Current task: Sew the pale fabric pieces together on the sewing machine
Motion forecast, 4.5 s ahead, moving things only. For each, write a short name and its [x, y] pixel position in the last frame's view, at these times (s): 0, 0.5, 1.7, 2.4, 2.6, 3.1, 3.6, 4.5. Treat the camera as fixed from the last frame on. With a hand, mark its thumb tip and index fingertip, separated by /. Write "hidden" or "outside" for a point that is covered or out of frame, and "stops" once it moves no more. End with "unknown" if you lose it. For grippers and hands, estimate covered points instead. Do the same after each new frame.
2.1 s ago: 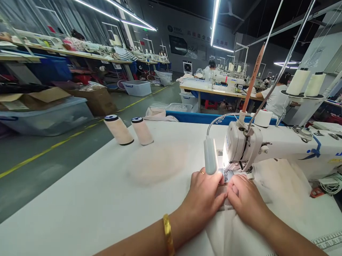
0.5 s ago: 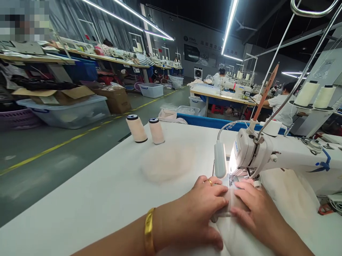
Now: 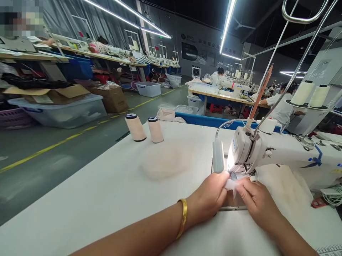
sheer pale fabric piece: [232, 185] [234, 182] [232, 193] [232, 192] [230, 193] [230, 191] [229, 191] [230, 183]
left hand: [220, 189]/[222, 191] [227, 191]/[223, 195] [224, 189]/[225, 198] [223, 195]/[221, 205] [219, 203]/[221, 211] [224, 197]/[224, 204] [219, 194]/[219, 206] unknown
right hand: [239, 186]/[238, 198] [242, 179]/[241, 193] [226, 214]/[231, 202] [233, 199]/[236, 207] [231, 208]/[233, 211] [233, 200]/[232, 204] [234, 198]/[233, 204] [235, 190]/[228, 186]

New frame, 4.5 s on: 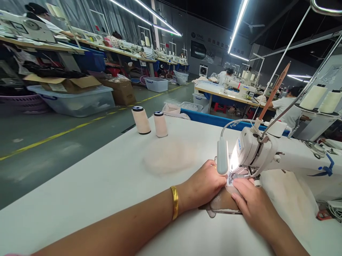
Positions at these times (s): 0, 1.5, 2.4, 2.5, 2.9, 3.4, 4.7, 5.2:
sheer pale fabric piece: [231, 185] [232, 196] [231, 189] [232, 189] [234, 186] [232, 196] [232, 186] [231, 193]
right hand: [237, 193]/[230, 188] [247, 198]/[236, 201] [243, 189]/[234, 189] [243, 187]/[234, 187] [238, 185]/[232, 190] [238, 202]/[237, 212] [237, 191]/[231, 197] [235, 200]/[238, 212]

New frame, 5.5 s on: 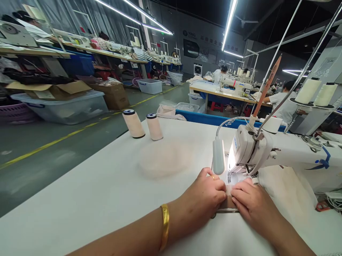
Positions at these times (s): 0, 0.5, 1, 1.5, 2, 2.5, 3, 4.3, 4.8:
sheer pale fabric piece: [229, 189] [230, 179] [224, 183] [211, 200] [211, 203] [224, 201] [228, 197] stops
left hand: [216, 198]/[217, 208] [222, 184]/[222, 192] [218, 193]/[215, 186] [207, 184]/[206, 182] [207, 179]/[203, 183] [218, 192]/[218, 198] [222, 192]/[230, 189] [222, 185]/[232, 192] [223, 186]/[233, 189]
right hand: [236, 195]/[237, 207] [238, 189]/[230, 187] [237, 192]/[226, 187] [223, 228]/[206, 230] [225, 228]/[226, 239] [230, 204]/[226, 191] [235, 195]/[234, 201] stops

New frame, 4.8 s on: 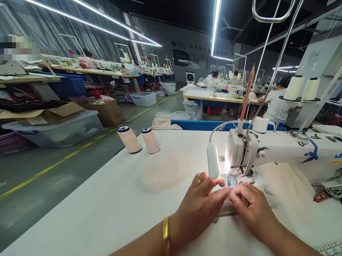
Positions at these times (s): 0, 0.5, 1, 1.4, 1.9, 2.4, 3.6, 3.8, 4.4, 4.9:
sheer pale fabric piece: [228, 200] [228, 199] [228, 200] outside [232, 219] [232, 213] [235, 203] [230, 204] [230, 198] [231, 195]
left hand: [221, 189]/[231, 191] [219, 190]/[230, 193] [221, 193]/[225, 198] outside [223, 203]/[226, 206] [228, 207]/[226, 211] [231, 208]/[229, 198] [223, 200]/[229, 201] [224, 202]/[221, 213] [223, 195]/[225, 202]
right hand: [233, 195]/[234, 205] [233, 193]/[233, 205] [233, 197]/[227, 196] outside [234, 194]/[238, 199] [239, 197]/[235, 205] [240, 191]/[233, 193] [231, 221]/[237, 214] [233, 214]/[239, 216] [234, 206]/[238, 210]

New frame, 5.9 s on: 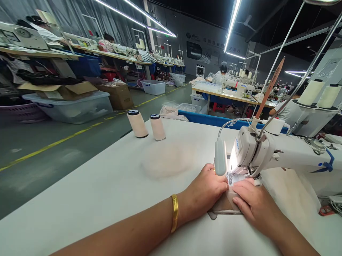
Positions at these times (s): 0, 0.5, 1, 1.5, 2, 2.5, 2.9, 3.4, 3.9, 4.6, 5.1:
sheer pale fabric piece: [232, 185] [231, 186] [229, 195] [231, 195] [231, 189] [231, 182] [232, 179] [226, 184] [170, 254] [166, 162] [167, 159]
left hand: [224, 185]/[225, 194] [225, 189]/[227, 181] [224, 209]/[220, 210] [228, 205]/[226, 210] [221, 201]/[219, 212] [223, 194]/[225, 200] [223, 186]/[227, 192] [212, 191]/[212, 197] [168, 241]/[169, 236] [150, 141]/[146, 147] unknown
right hand: [237, 197]/[233, 199] [238, 195]/[231, 193] [239, 200]/[228, 198] [242, 200]/[236, 209] [243, 195]/[231, 196] [243, 193]/[231, 188] [243, 190]/[233, 184] [241, 205]/[230, 200] [162, 249]/[188, 234] [185, 139]/[188, 139] [185, 178]/[188, 160]

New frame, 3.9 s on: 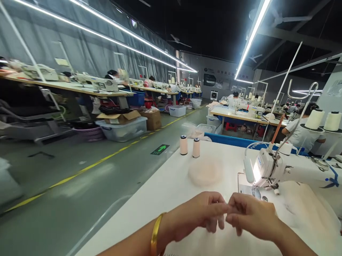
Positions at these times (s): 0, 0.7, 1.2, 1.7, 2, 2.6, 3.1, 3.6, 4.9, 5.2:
sheer pale fabric piece: [227, 224] [205, 173] stops
sheer pale fabric piece: hidden hidden hidden [262, 219] [255, 228] [264, 228] [271, 222] [259, 232] [261, 217] [261, 218]
left hand: [231, 208]/[224, 214] [196, 157]/[194, 161] unknown
right hand: [223, 219]/[234, 217] [216, 155]/[217, 156] [220, 185]/[220, 172] outside/[260, 252] outside/[257, 251] [264, 221]/[270, 237] [277, 212]/[275, 233] [281, 219]/[267, 233] [263, 203]/[263, 206] [260, 201]/[259, 204]

